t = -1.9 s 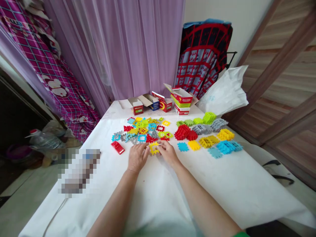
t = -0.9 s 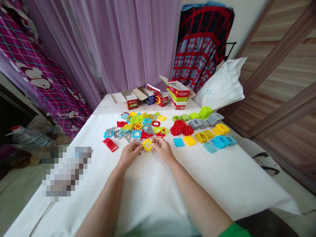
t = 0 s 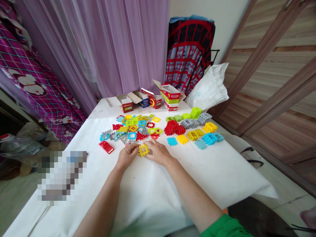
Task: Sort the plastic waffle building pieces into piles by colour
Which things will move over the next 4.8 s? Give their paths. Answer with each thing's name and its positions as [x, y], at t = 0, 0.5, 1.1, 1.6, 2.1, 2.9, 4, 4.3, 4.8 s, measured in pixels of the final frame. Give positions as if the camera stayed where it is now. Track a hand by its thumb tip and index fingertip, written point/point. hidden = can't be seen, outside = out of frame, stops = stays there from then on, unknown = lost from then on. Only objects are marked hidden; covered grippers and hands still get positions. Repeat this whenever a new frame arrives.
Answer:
yellow open-frame waffle piece: [144, 150] [167, 149] [212, 125] [210, 125] [210, 126] hidden hidden hidden hidden
lime green waffle piece: [153, 131] [153, 131] [153, 131] [153, 131] [153, 131] hidden [149, 130] [144, 133] [141, 134]
left hand: [139, 148]/[140, 147] [138, 148]/[138, 148] [137, 149]/[137, 148] [138, 148]/[136, 148] [137, 148]/[136, 148] [134, 145]/[135, 147] [132, 143]/[131, 141] stops
right hand: [146, 155]/[142, 144] [170, 155]/[167, 143] [218, 128]/[213, 120] [213, 126]/[209, 121] [210, 123]/[204, 119] [145, 137]/[144, 133] [152, 134]/[150, 131] [146, 139]/[144, 136] [152, 130]/[149, 129]

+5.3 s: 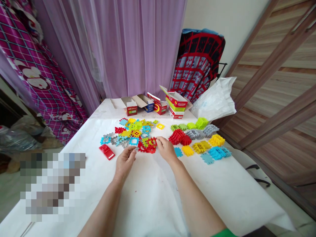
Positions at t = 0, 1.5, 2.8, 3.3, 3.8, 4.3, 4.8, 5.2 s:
red open-frame waffle piece: [153, 142] [182, 131] hidden hidden hidden hidden hidden hidden
yellow window waffle piece: hidden hidden hidden hidden [135, 133] [144, 134] [140, 148] [140, 151]
left hand: [137, 150]/[136, 148] [136, 150]/[136, 150] [129, 148]/[130, 148] [129, 147]/[130, 148] [122, 147]/[125, 146] [129, 147]/[129, 145] [136, 149]/[135, 149] [138, 150]/[136, 152]
right hand: [157, 140]/[153, 139] [187, 136]/[180, 128] [144, 151]/[144, 140] [148, 131]/[147, 132] [137, 138]/[137, 137] [149, 132]/[146, 131] [145, 146]/[143, 144] [143, 158]/[138, 144]

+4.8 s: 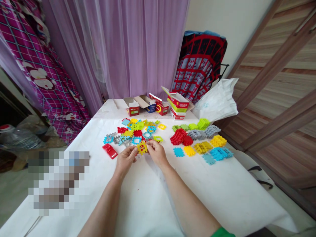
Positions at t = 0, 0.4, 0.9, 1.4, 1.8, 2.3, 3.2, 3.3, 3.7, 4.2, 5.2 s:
yellow window waffle piece: [142, 148] [142, 151] [155, 153] [204, 144] [202, 145] [199, 146] hidden hidden hidden hidden hidden
left hand: [138, 148]/[138, 149] [141, 149]/[138, 152] [142, 151]/[142, 154] [143, 151]/[142, 154] [144, 151]/[142, 154] [144, 151]/[142, 153] [142, 151]/[141, 153] [141, 150]/[140, 153] [138, 148]/[139, 152] [137, 148]/[139, 153] [123, 145]/[126, 145]
right hand: [147, 146]/[145, 144] [146, 158]/[140, 144] [160, 159]/[155, 149] [208, 150]/[201, 141] [207, 151]/[198, 142] [205, 150]/[195, 143] [206, 150]/[195, 141] [201, 149]/[192, 142] [164, 142]/[159, 140] [145, 125]/[146, 121] [130, 128]/[133, 124]

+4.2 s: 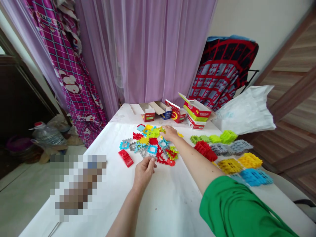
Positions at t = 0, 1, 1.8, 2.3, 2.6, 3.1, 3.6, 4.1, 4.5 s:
yellow lattice waffle piece: hidden [147, 130] [171, 153] [175, 158] [175, 158] [217, 167] [231, 163] hidden hidden
left hand: [155, 158]/[156, 163] [141, 153]/[143, 152] [144, 154]/[145, 154] [145, 156]/[145, 153] [146, 155]/[145, 153] [147, 155]/[146, 153] [146, 156]/[145, 153] [145, 155]/[145, 153] [137, 154]/[137, 153]
right hand: [161, 132]/[162, 128] [145, 134]/[148, 130] [175, 150]/[171, 146] [182, 166]/[172, 155] [179, 165]/[171, 154] [221, 175]/[210, 161] [235, 169]/[225, 159] [234, 165]/[221, 155] [162, 150]/[156, 145]

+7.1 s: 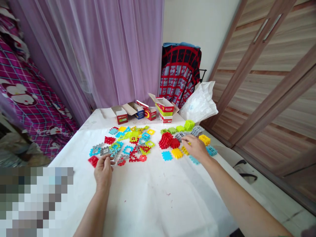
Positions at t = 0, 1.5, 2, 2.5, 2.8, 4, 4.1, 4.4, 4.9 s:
blue open-frame waffle piece: [126, 150] [126, 150] [126, 150] [126, 150] [126, 150] [129, 163] [130, 163] [130, 163] [133, 164]
left hand: [110, 157]/[111, 156] [115, 158]/[112, 150] [116, 159]/[116, 151] [113, 158]/[114, 153] [121, 152]/[122, 150] [124, 165]/[126, 163] [128, 168]/[128, 164] [130, 168]/[130, 167] [132, 169]/[130, 162]
right hand: [183, 141]/[180, 141] [145, 157]/[142, 159] [146, 155]/[143, 156] [146, 156]/[142, 157] [147, 157]/[144, 158] [147, 160]/[143, 160] stops

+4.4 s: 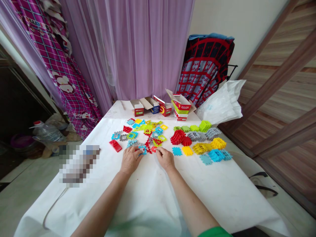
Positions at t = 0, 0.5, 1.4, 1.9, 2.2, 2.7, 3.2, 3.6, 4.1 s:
blue open-frame waffle piece: [143, 150] [146, 152] [148, 153] [149, 154] [150, 153] [218, 152] [217, 152] [217, 152] hidden
left hand: [143, 155]/[143, 153] [144, 155]/[143, 149] [139, 145]/[146, 138] [132, 150]/[133, 143] [131, 149]/[133, 143] [132, 148]/[133, 143] [132, 148]/[132, 143] [132, 149]/[132, 143] [133, 150]/[135, 147]
right hand: [158, 151]/[155, 150] [157, 152]/[154, 149] [161, 150]/[158, 148] [153, 158]/[146, 151] [153, 158]/[147, 150] [220, 158]/[210, 147] [225, 155]/[212, 148] [228, 156]/[214, 148] [175, 153]/[169, 152]

